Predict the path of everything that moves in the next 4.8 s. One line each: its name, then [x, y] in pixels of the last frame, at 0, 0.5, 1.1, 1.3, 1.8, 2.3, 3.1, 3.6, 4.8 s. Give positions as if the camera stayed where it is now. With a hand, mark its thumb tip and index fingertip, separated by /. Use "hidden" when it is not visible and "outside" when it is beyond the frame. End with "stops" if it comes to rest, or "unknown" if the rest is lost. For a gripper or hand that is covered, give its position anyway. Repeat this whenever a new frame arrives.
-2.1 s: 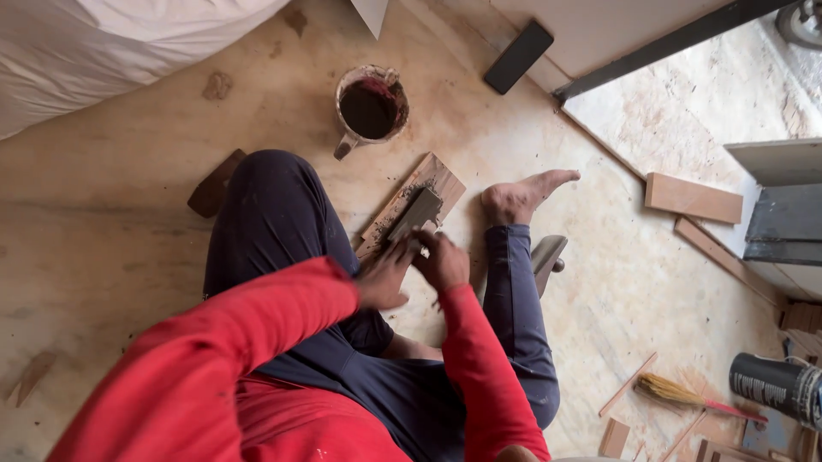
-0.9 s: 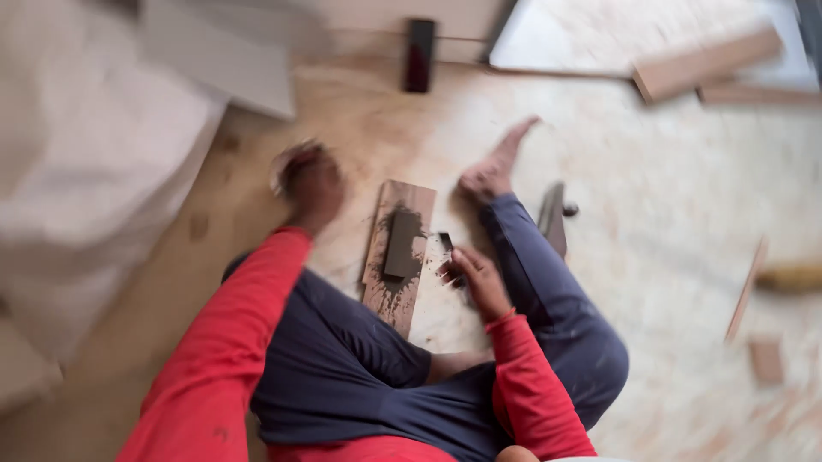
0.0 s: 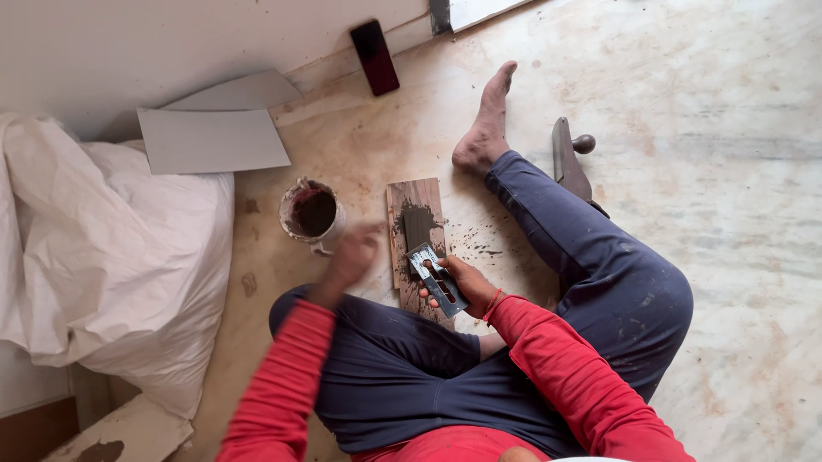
metal hand plane blade: [437, 280] [447, 284] [439, 278] [439, 276] [439, 272] [434, 261] [434, 265] [435, 262] [427, 218]
left hand: [374, 240]/[387, 223] [427, 290]/[431, 241] [406, 262]/[408, 233] [405, 261]/[409, 233] [411, 264]/[407, 233] [410, 262]/[396, 231] [411, 258]/[407, 238] [411, 262]/[402, 232] [425, 246]/[423, 214]
right hand: [441, 260]/[421, 270] [445, 260]/[434, 273] [438, 275]/[429, 274] [440, 273]/[430, 271] [437, 276]/[433, 262] [432, 280]/[431, 245] [435, 281]/[429, 249] [432, 279]/[430, 246] [435, 228]/[419, 207]

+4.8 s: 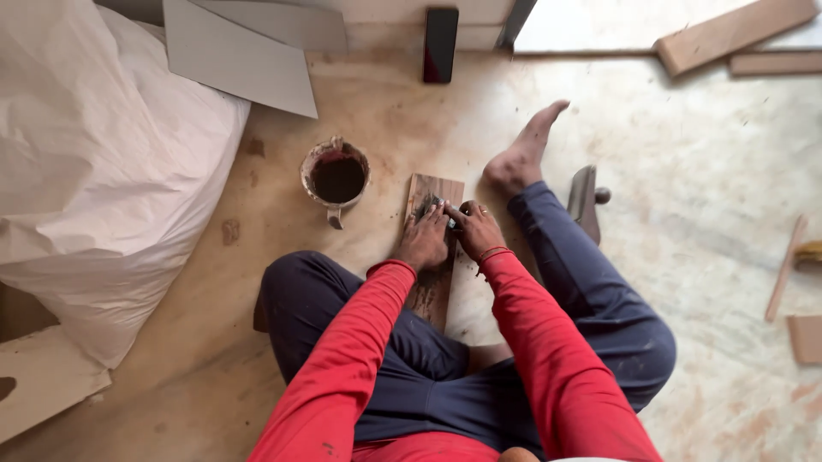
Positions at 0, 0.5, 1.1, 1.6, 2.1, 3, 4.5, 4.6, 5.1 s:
metal hand plane blade: [448, 218] [442, 215] [438, 233] [438, 223] [437, 215] [447, 265] [453, 270] [454, 278] [461, 281]
left hand: [439, 245]/[442, 213] [432, 238]/[434, 205] [433, 259]/[432, 216] [442, 257]/[432, 212] [435, 255]/[429, 212] [439, 309]/[431, 260] [430, 299]/[435, 256] [440, 309]/[441, 261] [451, 323]/[448, 276]
right hand: [453, 230]/[444, 205] [454, 226]/[436, 200] [449, 236]/[434, 211] [449, 230]/[432, 202] [443, 227]/[433, 198] [446, 279]/[439, 246] [444, 279]/[441, 250] [446, 286]/[441, 255] [453, 291]/[449, 258]

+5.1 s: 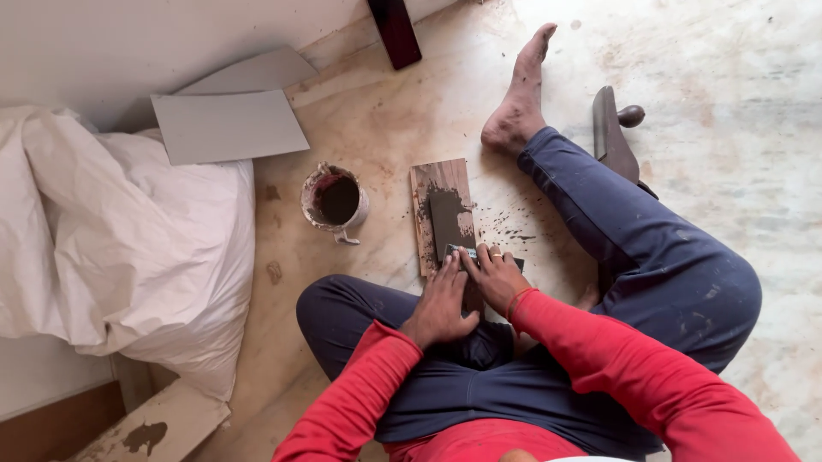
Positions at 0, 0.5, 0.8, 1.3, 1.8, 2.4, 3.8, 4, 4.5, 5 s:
metal hand plane blade: [478, 258] [483, 252] [478, 208] [466, 210] [467, 216] [436, 270] [447, 272] [450, 269] [453, 271] [455, 276]
left hand: [473, 306]/[461, 257] [471, 298]/[459, 245] [462, 251]/[453, 208] [452, 255]/[445, 218] [445, 264]/[440, 218] [327, 191]/[333, 180] [438, 297]/[459, 266] [442, 312]/[465, 269] [441, 293]/[457, 248] [440, 278]/[449, 231]
right hand: [476, 270]/[460, 237] [476, 269]/[463, 234] [466, 231]/[458, 193] [456, 232]/[447, 197] [460, 236]/[446, 207] [441, 270]/[428, 259] [459, 245]/[432, 256] [464, 243]/[436, 258] [464, 243]/[442, 259] [463, 248]/[441, 264]

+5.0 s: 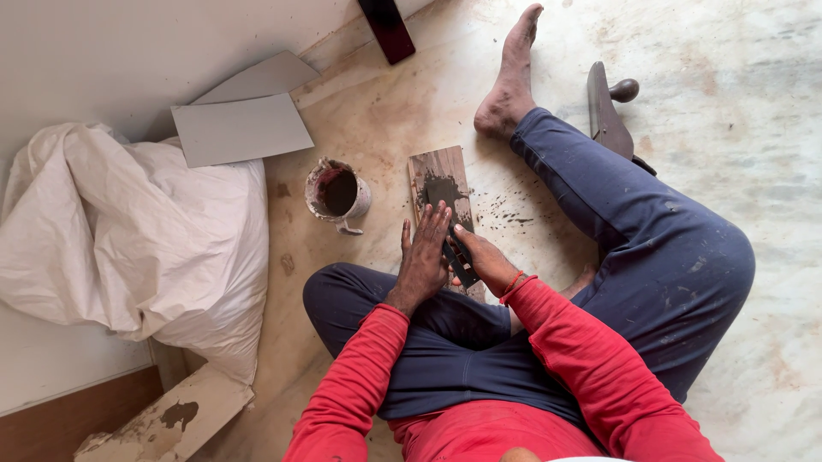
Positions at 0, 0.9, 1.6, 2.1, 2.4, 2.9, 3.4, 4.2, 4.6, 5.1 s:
metal hand plane blade: [456, 254] [468, 253] [459, 254] [456, 250] [456, 249] [453, 244] [447, 221] [448, 228] [445, 191] [444, 185]
left hand: [443, 258]/[448, 211] [419, 229]/[428, 204] [421, 213]/[420, 199] [438, 235]/[434, 211] [432, 230]/[432, 211] [434, 234]/[427, 208] [449, 241]/[436, 212] [477, 268]/[451, 230] [478, 234]/[450, 196] [467, 229]/[452, 191]
right hand: [460, 225]/[442, 244] [470, 239]/[460, 247] [457, 254]/[455, 248] [450, 264]/[453, 249] [447, 264]/[453, 245] [442, 265]/[449, 237] [445, 234]/[432, 206] [452, 233]/[430, 218] [449, 198]/[432, 189] [448, 189]/[431, 182]

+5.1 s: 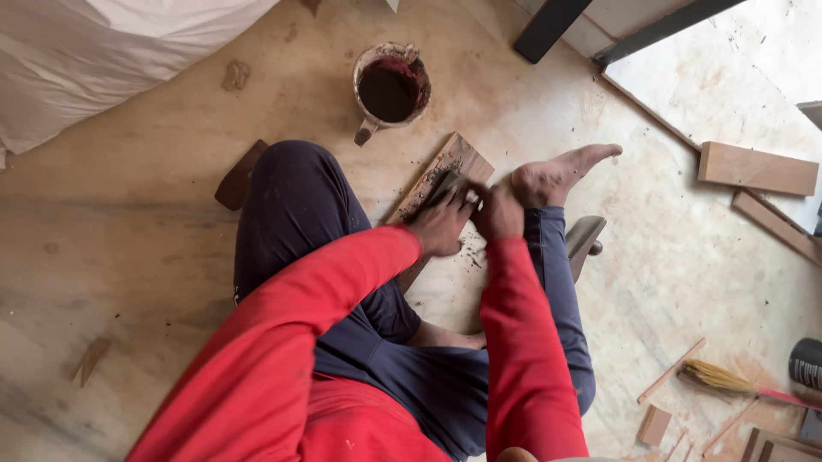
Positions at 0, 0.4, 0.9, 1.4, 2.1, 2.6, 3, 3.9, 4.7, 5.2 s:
metal hand plane blade: [471, 196] [474, 199] [473, 204] [466, 219] [480, 195] [478, 191] [463, 203] [451, 234] [484, 192] [485, 203]
left hand: [452, 245]/[466, 204] [469, 251]/[472, 213] [468, 257]/[470, 212] [462, 275]/[461, 228] [471, 241]/[475, 199] [469, 240]/[471, 193] [462, 254]/[460, 206] [443, 278]/[454, 228] [476, 240]/[483, 193] [474, 256]/[480, 210]
right hand: [472, 203]/[466, 183] [477, 209]/[468, 186] [469, 214]/[467, 193] [465, 226]/[459, 207] [478, 202]/[477, 183] [474, 199]/[473, 180] [461, 209]/[459, 190] [454, 232]/[451, 211] [481, 199]/[482, 182] [481, 211]/[484, 191]

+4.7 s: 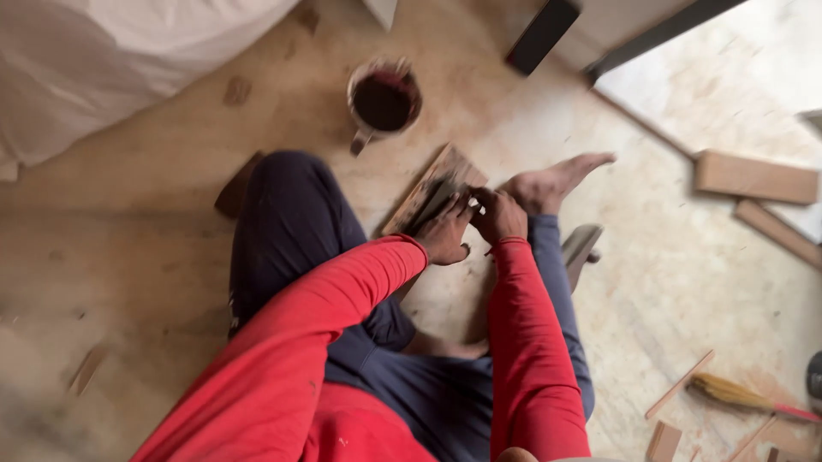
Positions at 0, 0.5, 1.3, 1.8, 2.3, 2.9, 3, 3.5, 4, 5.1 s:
metal hand plane blade: [471, 201] [473, 213] [457, 229] [461, 215] [468, 205] [458, 224] [443, 247] [453, 242] [460, 227] [453, 224]
left hand: [464, 250]/[470, 203] [462, 266]/[468, 220] [438, 275]/[454, 229] [446, 261]/[457, 212] [456, 253]/[460, 205] [445, 270]/[455, 219] [432, 297]/[442, 241] [444, 290]/[448, 237] [448, 275]/[456, 227] [445, 268]/[450, 218]
right hand: [468, 209]/[468, 191] [468, 221]/[471, 201] [455, 234]/[455, 212] [456, 219]/[456, 198] [458, 212]/[459, 191] [454, 227]/[456, 206] [443, 248]/[442, 224] [450, 242]/[449, 219] [455, 234]/[456, 213] [447, 230]/[448, 208]

